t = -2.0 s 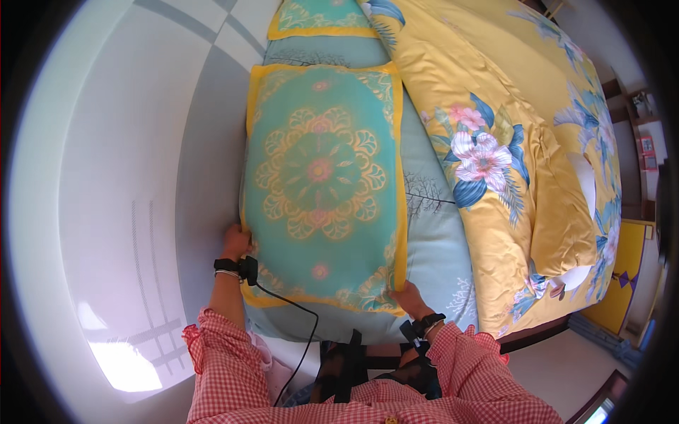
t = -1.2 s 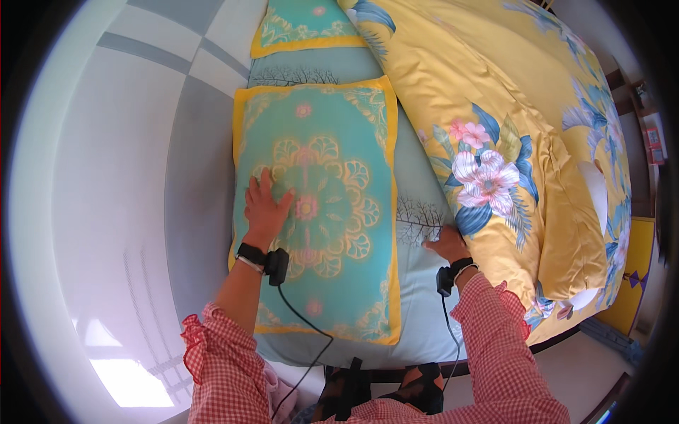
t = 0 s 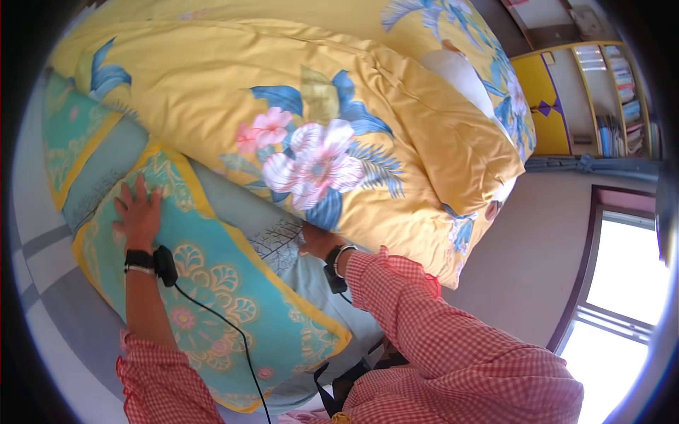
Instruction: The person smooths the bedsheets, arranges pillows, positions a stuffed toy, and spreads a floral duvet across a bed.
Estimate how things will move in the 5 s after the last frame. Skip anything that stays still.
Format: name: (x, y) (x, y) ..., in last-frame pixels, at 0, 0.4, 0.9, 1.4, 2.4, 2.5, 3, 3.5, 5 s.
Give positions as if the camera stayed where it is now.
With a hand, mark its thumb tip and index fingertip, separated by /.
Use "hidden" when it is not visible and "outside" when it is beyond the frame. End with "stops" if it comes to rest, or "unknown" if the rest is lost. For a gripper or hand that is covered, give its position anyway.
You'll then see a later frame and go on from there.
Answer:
yellow floral duvet: (329, 111) (329, 111) (329, 111) (329, 111) (329, 111) (329, 111) (329, 111) (329, 111) (444, 138)
cow-costume plush dog: (467, 90) (467, 90) (467, 90) (467, 90) (515, 131) (527, 136) (404, 394) outside outside
teal pillow cover with yellow border: (191, 297) (211, 287) (195, 306) (203, 305) stops
left hand: (159, 188)/(138, 173) (226, 225)/(209, 199) (278, 337)/(258, 322) (330, 328)/(318, 317) (419, 310)/(407, 303) (421, 309)/(409, 303) (390, 403)/(383, 385) outside (303, 392)/(299, 390)
right hand: (301, 251)/(306, 230) (306, 251)/(307, 221) (336, 270)/(337, 250) (485, 218)/(493, 205) (560, 131)/(553, 118) (576, 140)/(569, 127) (477, 383)/(468, 383) outside (454, 230)/(465, 202)

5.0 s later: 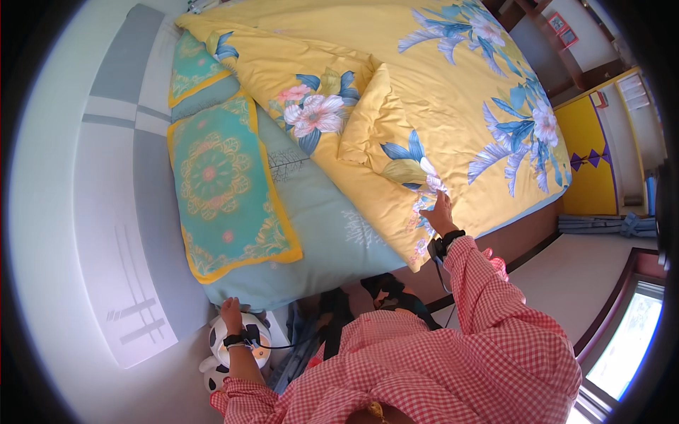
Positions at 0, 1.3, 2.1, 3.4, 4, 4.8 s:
yellow floral duvet: (398, 111) (393, 83) (266, 165) (240, 159) (266, 193) (313, 140)
left hand: (239, 295)/(239, 295) (293, 166)/(295, 161) (74, 336)/(74, 321) (156, 335)/(146, 321) (186, 327)/(179, 317) (229, 286)/(222, 272)
right hand: (424, 212)/(440, 189) (364, 251)/(355, 223) (264, 315)/(252, 300) (278, 311)/(275, 298) (293, 313)/(282, 302) (347, 263)/(346, 255)

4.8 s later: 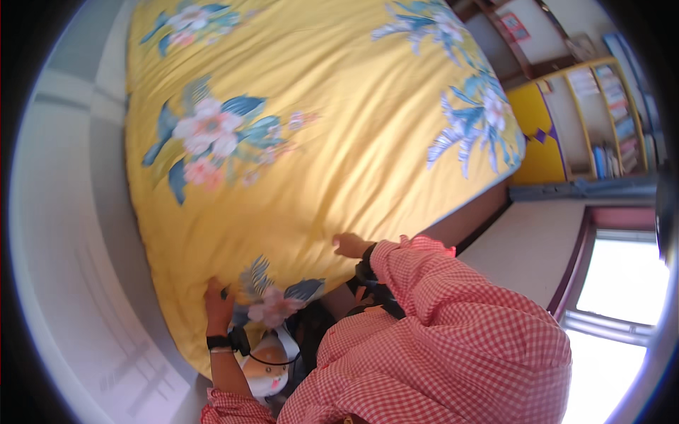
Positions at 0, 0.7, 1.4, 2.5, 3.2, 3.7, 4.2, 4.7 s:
yellow floral duvet: (308, 132) (287, 104) (264, 93) (263, 67) (264, 78) (270, 134) (279, 176) (303, 189)
left hand: (227, 292)/(216, 279) (162, 221)/(163, 223) (142, 117)/(131, 121) (156, 95)/(150, 79) (150, 117)/(140, 107) (144, 174)/(133, 174) (178, 235)/(162, 227) (200, 297)/(186, 292)
right hand: (340, 249)/(336, 242) (315, 145)/(316, 141) (304, 168)/(309, 153) (300, 152)/(313, 143) (300, 151)/(312, 144) (299, 142)/(309, 135) (305, 274)/(287, 258) (350, 247)/(339, 231)

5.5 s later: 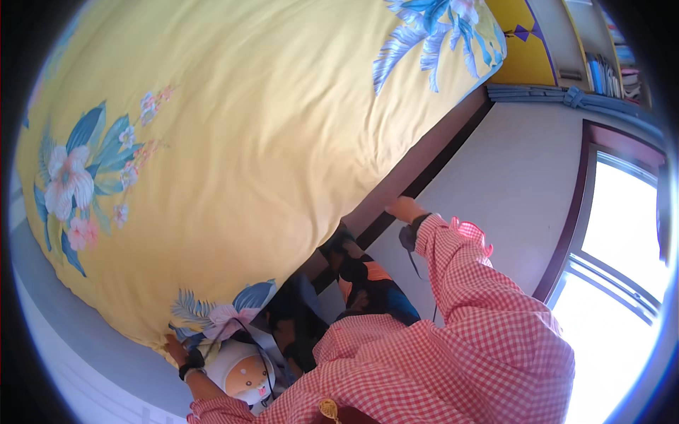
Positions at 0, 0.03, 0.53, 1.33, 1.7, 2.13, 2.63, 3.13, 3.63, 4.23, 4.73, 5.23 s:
yellow floral duvet: (239, 138) (238, 134) (259, 74) (221, 64) (196, 94) (174, 128) (151, 171) (197, 64) (197, 64) (197, 64) (197, 64) (173, 143)
cow-costume plush dog: (240, 376) (240, 376) (240, 376) (240, 376) (240, 376) (240, 376) (240, 376) (245, 379) outside (98, 363) (79, 320) (79, 320)
left hand: (179, 331)/(166, 328) (179, 331)/(166, 329) (231, 301)/(205, 291) (229, 260)/(200, 254) (202, 286)/(173, 281) (197, 316)/(178, 319) (193, 340)/(185, 340) (234, 398)/(228, 394) outside outside/(104, 419) (202, 367)/(207, 364) (202, 345)/(199, 344)
right hand: (386, 200)/(387, 189) (390, 206)/(392, 199) (412, 111)/(407, 122) (406, 117)/(416, 97) (328, 181)/(309, 163) (273, 183)/(249, 176) (290, 259)/(265, 261) (282, 257)/(264, 255) (261, 273)/(245, 267) (135, 348)/(108, 318) (177, 274)/(172, 252) (237, 267)/(206, 259)

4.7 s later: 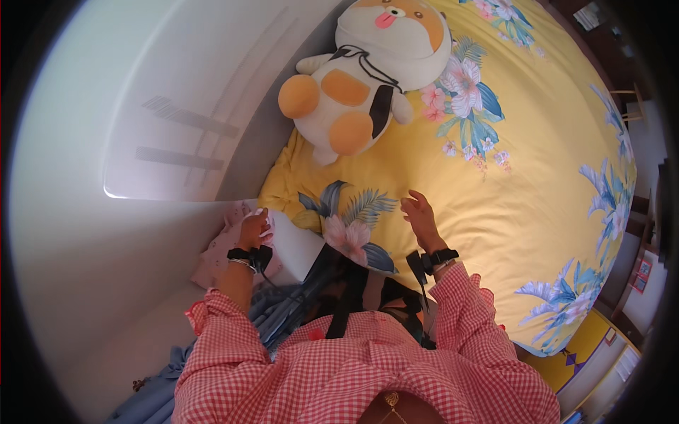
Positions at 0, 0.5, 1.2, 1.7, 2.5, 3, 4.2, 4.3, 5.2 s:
yellow floral duvet: (504, 175) (476, 180) (471, 191) (472, 192) (512, 234) (513, 229) (543, 243) (544, 244) (573, 255)
left hand: (265, 208)/(266, 212) (277, 203)/(271, 198) (316, 216)/(329, 197) (418, 216)/(434, 208) (458, 304)/(467, 301) (503, 222)/(504, 218) (474, 325)/(493, 312) (470, 319)/(489, 306) (489, 334)/(502, 321)
right hand: (403, 199)/(408, 189) (395, 243)/(401, 217) (385, 257)/(395, 234) (481, 241)/(490, 230) (471, 322)/(476, 314) (435, 358)/(438, 354) (513, 333)/(508, 333) (521, 331)/(515, 331) (529, 337)/(529, 333)

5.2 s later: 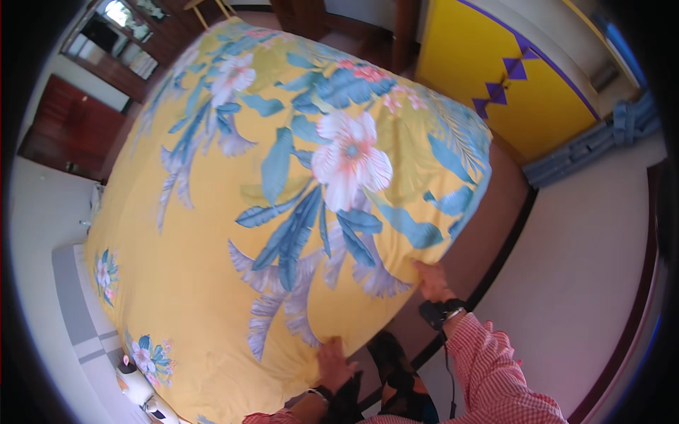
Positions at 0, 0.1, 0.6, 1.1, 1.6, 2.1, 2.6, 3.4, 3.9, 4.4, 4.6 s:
yellow floral duvet: (249, 207) (257, 203) (262, 193) (296, 156) (309, 147) (368, 132) (383, 123) (213, 208) (214, 242) (205, 203) (205, 173)
light blue bedsheet with tree print: hidden hidden hidden hidden hidden hidden hidden (403, 161) (388, 170) (369, 161) (366, 155)
left hand: (354, 358)/(339, 339) (375, 340)/(353, 315) (354, 328)/(356, 318) (387, 316)/(385, 290) (400, 267)/(387, 249) (403, 288)/(402, 277) (445, 250)/(426, 225) (87, 286)/(90, 277) (132, 300)/(127, 301) (172, 306)/(157, 300) (261, 268)/(252, 254)
right hand: (412, 262)/(411, 253) (434, 234)/(433, 229) (442, 241)/(443, 232) (489, 159)/(480, 158) (485, 128)/(475, 127) (526, 133)/(515, 134) (502, 147)/(497, 139) (470, 223)/(469, 219) (363, 266)/(352, 260) (484, 149)/(483, 137) (469, 116)/(472, 108)

